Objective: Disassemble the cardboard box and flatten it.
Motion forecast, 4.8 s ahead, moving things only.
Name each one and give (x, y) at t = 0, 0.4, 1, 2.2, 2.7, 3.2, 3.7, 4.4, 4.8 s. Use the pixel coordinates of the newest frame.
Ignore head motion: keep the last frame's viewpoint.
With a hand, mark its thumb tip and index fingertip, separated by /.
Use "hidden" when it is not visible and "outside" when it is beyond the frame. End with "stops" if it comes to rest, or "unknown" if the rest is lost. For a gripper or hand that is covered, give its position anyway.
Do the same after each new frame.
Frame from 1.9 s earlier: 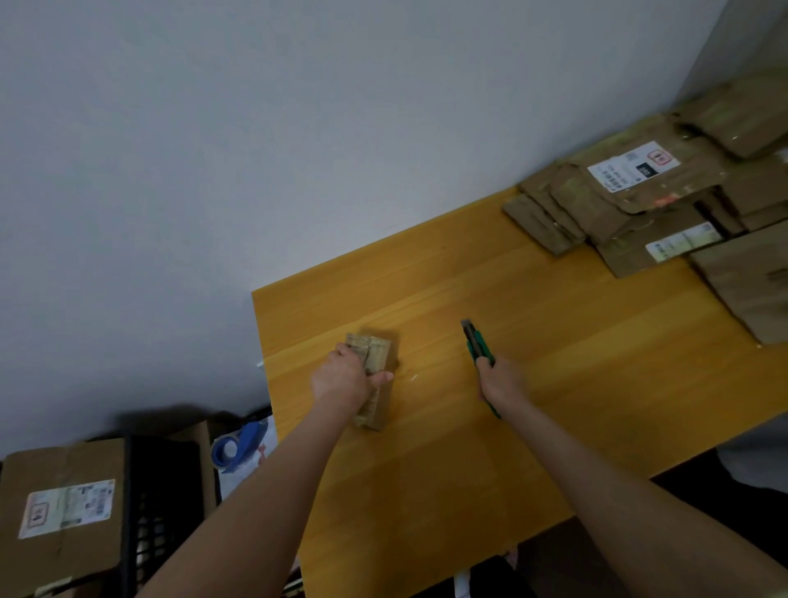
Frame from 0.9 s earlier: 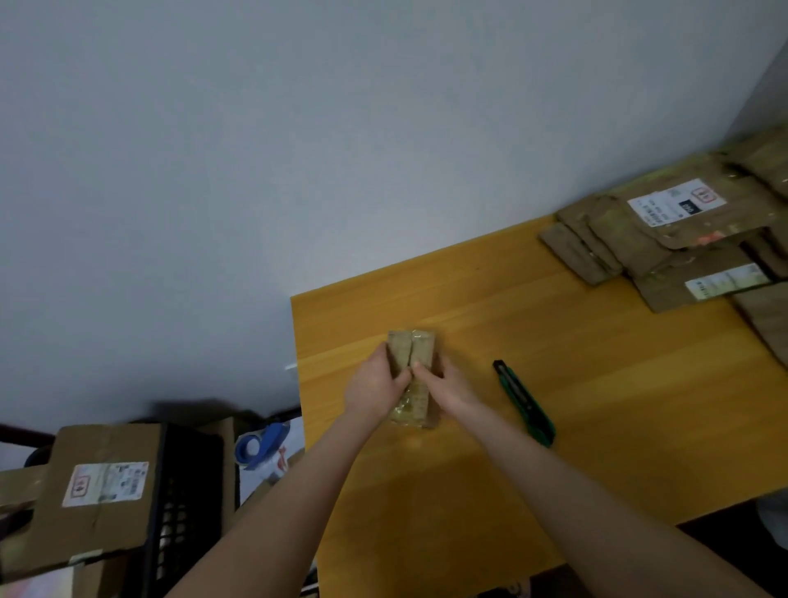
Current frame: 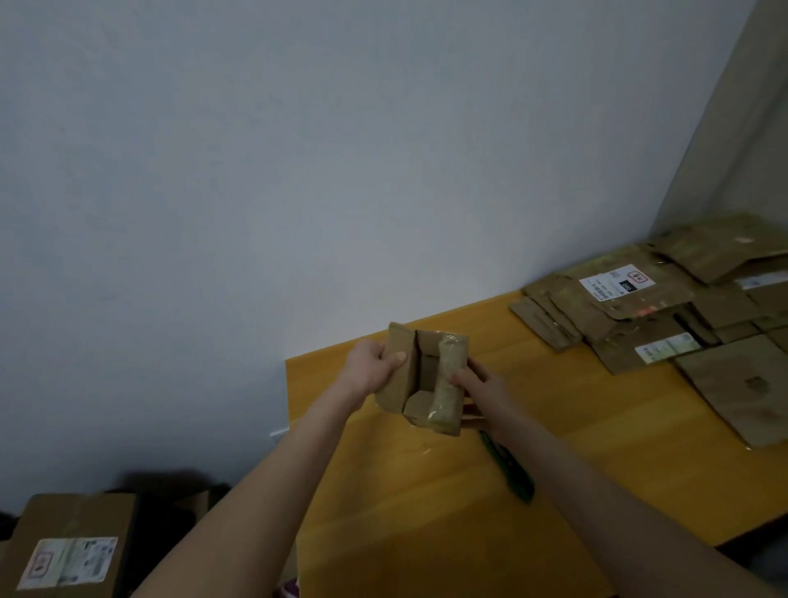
small cardboard box with 010 label: (425, 379) (436, 376) (430, 364) (422, 369) (409, 359) (433, 353) (422, 366) (421, 359) (414, 365)
left hand: (402, 350)/(401, 364) (417, 353)/(411, 374) (404, 340)/(401, 363) (390, 332)/(389, 330) (407, 359)/(373, 352) (363, 335)/(391, 359) (394, 365)/(396, 357) (372, 338)/(388, 339) (388, 337)/(392, 337)
right hand: (446, 376)/(456, 356) (437, 368)/(459, 348) (463, 360)/(458, 365) (455, 342)/(461, 370) (447, 346)/(448, 370) (477, 359)/(469, 356) (453, 371)/(462, 351) (450, 388)/(467, 333) (455, 404)/(455, 336)

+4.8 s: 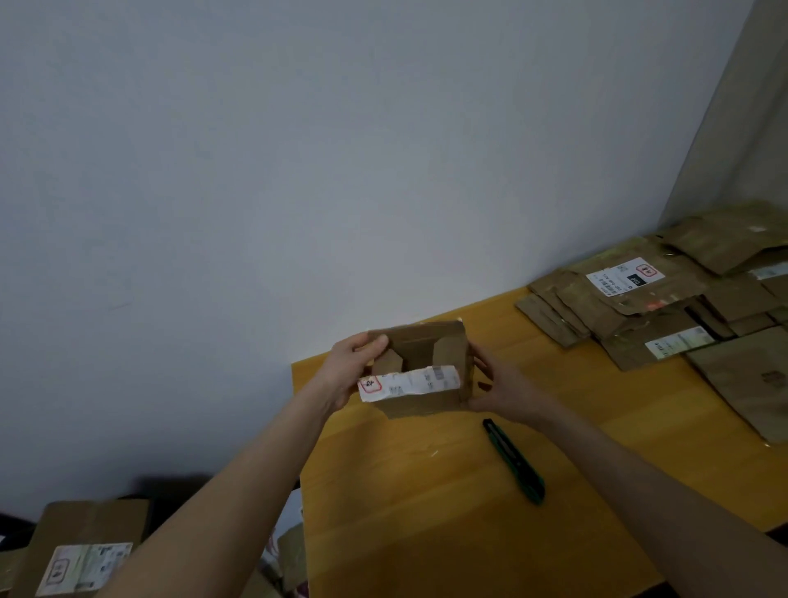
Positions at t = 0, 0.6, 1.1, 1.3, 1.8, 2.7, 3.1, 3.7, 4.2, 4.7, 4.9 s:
small cardboard box with 010 label: (416, 369) (436, 358) (424, 361) (421, 367) (433, 340) (413, 392) (412, 441) (411, 458) stops
left hand: (389, 341)/(394, 340) (407, 327)/(404, 342) (414, 363)/(385, 351) (407, 381)/(396, 373) (370, 351)/(367, 383) (384, 387)/(386, 385) (383, 425)/(367, 422) (415, 458)/(402, 425) (410, 468)/(401, 440) (410, 466)/(400, 436) (412, 463)/(400, 430)
right hand: (459, 407)/(457, 338) (450, 354)/(461, 343) (468, 336)/(459, 352) (465, 339)/(457, 347) (475, 350)/(467, 350) (444, 396)/(469, 378) (441, 442)/(455, 423) (418, 442)/(418, 405) (412, 447)/(412, 424) stops

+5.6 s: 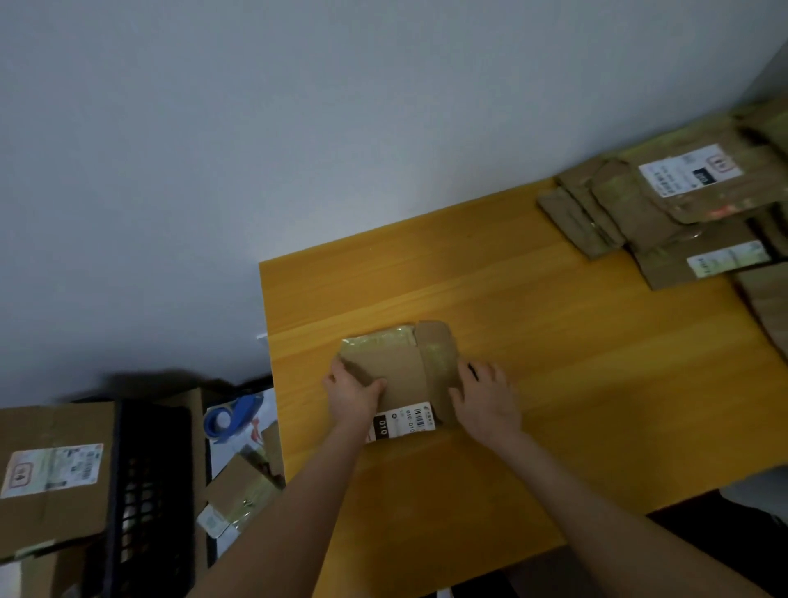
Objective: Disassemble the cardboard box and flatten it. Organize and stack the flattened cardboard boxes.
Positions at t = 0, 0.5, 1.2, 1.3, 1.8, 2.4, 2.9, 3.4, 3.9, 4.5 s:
small cardboard box with 010 label: (401, 380) (463, 298) outside outside (784, 158) (699, 177) (731, 103) (685, 173) (667, 172) (573, 222)
bundle of flattened cardboard with orange sticker: (687, 183) (687, 183) (687, 183) (687, 183) (687, 183) (687, 183) (692, 141) (666, 200) (655, 196) (584, 233)
left hand: (384, 378)/(339, 358) (408, 269)/(403, 262) (742, 295)/(707, 289) (739, 293)/(704, 290) (719, 156)/(657, 150) (676, 200)/(616, 200) (675, 105)/(626, 121) (639, 190)/(594, 202) (637, 189)/(585, 203) (541, 228)/(518, 244)
right hand: (453, 382)/(462, 354) (487, 303)/(553, 281) outside outside (786, 156)/outside (711, 192)/(752, 149) (741, 107)/(768, 82) (695, 177)/(727, 153) (677, 176)/(702, 160) (623, 219)/(617, 202)

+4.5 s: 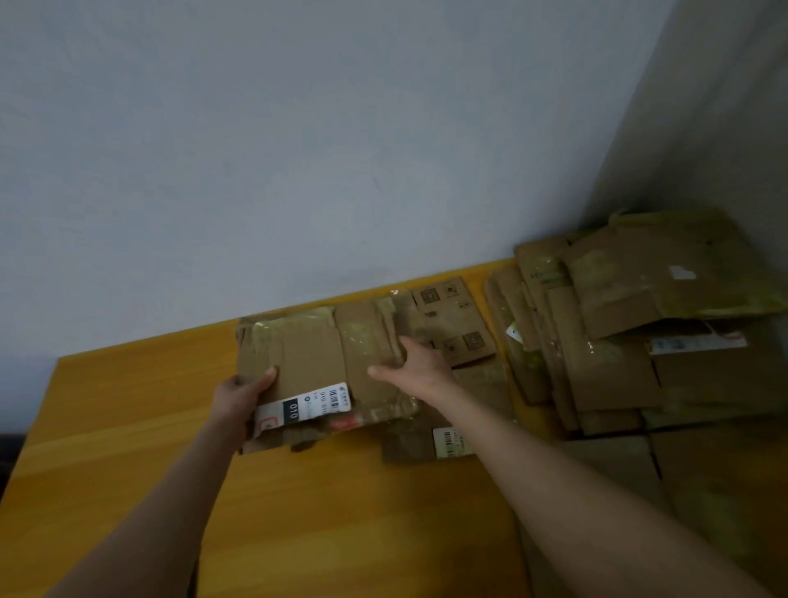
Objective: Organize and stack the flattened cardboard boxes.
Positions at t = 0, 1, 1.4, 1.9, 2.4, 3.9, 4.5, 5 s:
small cardboard box with 010 label: (320, 365) (320, 362) (310, 383) (294, 389) (311, 422) (415, 339) (387, 335) (387, 335)
bundle of flattened cardboard with orange sticker: (329, 380) (335, 378) (369, 363) (353, 417) (345, 414) (429, 351) stops
flattened box with green-white label: (443, 425) (448, 416) (444, 414) (398, 302) (316, 361) (408, 292) (418, 294) (418, 294)
flattened box with black logo: (634, 499) (634, 499) (634, 499) (634, 499) (634, 499) (634, 499) (634, 499) (605, 522)
left hand: (279, 371)/(264, 383) (283, 375)/(269, 382) (365, 408)/(349, 371) (340, 294)/(301, 296) (278, 377)/(267, 397) (422, 385)/(406, 302) (529, 440)/(491, 384) (528, 470)/(487, 447)
right hand: (366, 371)/(398, 337) (479, 388)/(489, 381) (485, 386)/(492, 389) (476, 236)/(468, 252) (329, 355)/(389, 318) (444, 369)/(439, 289) (592, 439)/(604, 374) (644, 509)/(710, 465)

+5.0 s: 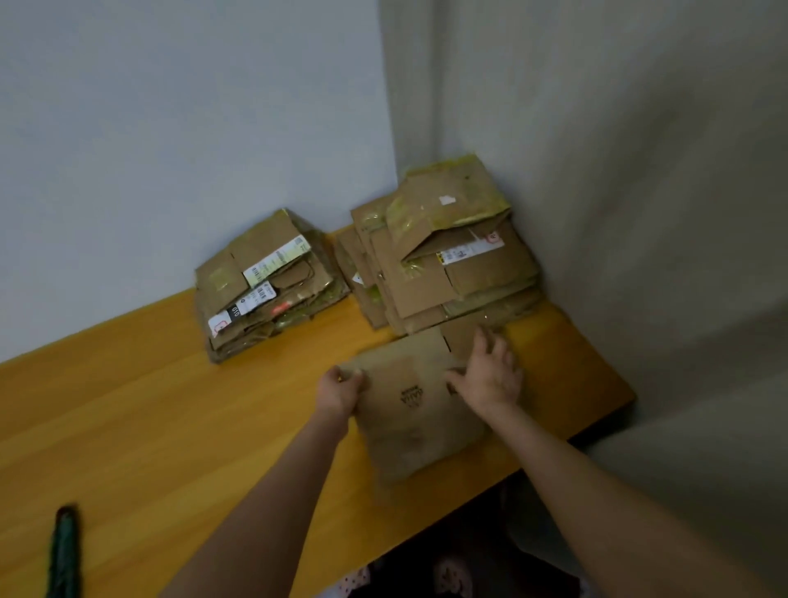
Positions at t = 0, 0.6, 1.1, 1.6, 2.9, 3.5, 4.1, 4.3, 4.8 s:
flattened box with black logo: (428, 393) (266, 303) (240, 267) (255, 269) (224, 275) stops
yellow-taped flattened box with small white patch: (445, 203) (445, 203) (445, 203) (445, 203) (409, 195) (260, 242) (264, 264) (262, 259) (263, 252)
flattened box with red-stamped white label: (459, 265) (459, 265) (459, 265) (459, 265) (459, 265) (459, 265) (459, 265) (459, 265) (443, 256)
left hand: (360, 369)/(336, 367) (194, 322)/(177, 323) (210, 288)/(181, 270) (272, 314)/(259, 273) (389, 206)/(371, 207) (229, 260)/(193, 235) (294, 295)/(282, 266) (287, 281)/(272, 261) (407, 273)/(369, 259)
right hand: (444, 371)/(481, 328) (314, 265)/(339, 230) (272, 325)/(251, 260) (285, 324)/(266, 261) (421, 218)/(470, 170) (293, 239)/(300, 228) (298, 268)/(299, 247) (306, 264)/(313, 226) (439, 307)/(444, 236)

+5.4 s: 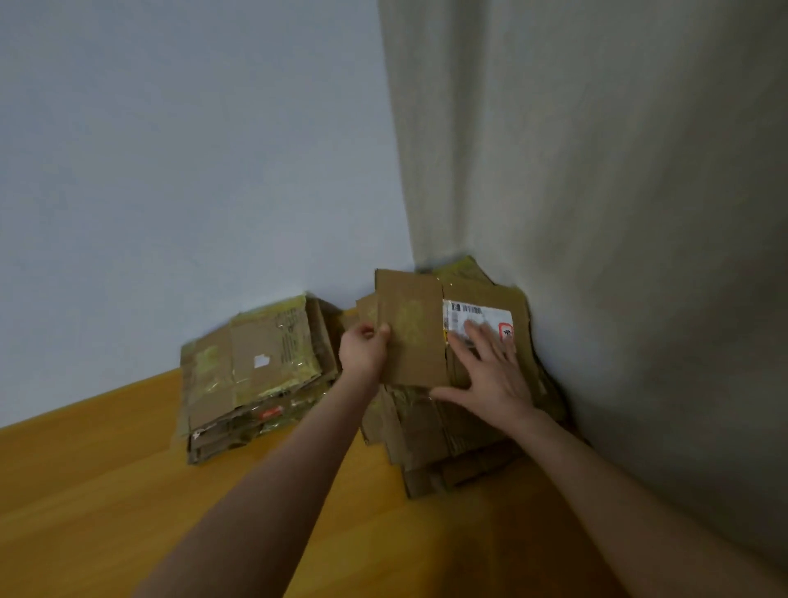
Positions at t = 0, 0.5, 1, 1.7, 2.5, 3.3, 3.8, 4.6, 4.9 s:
flattened box with red-stamped white label: (453, 333) (431, 315) (424, 294) (446, 373) (417, 298) (416, 304) (421, 315) stops
bundle of taped flattened cardboard: (449, 429) (449, 429) (449, 429) (455, 431) (427, 355) (430, 354) (435, 368) stops
dark flattened box with tape strip: (458, 473) (458, 473) (458, 473) (458, 473) (458, 473) (458, 473) (464, 409) (452, 408) (455, 397)
left hand: (385, 324)/(385, 330) (407, 341)/(377, 309) (401, 327)/(416, 292) (414, 405)/(370, 365) (383, 319)/(363, 323) (412, 380)/(419, 315) (427, 447)/(386, 419) (400, 422)/(373, 408) (427, 398)/(419, 350)
right hand: (428, 386)/(449, 325) (455, 376)/(445, 305) (453, 317)/(436, 285) (472, 390)/(519, 341) (445, 309)/(495, 261) (439, 369)/(433, 306) (498, 420)/(553, 404) (483, 417)/(497, 417) (485, 405)/(503, 407)

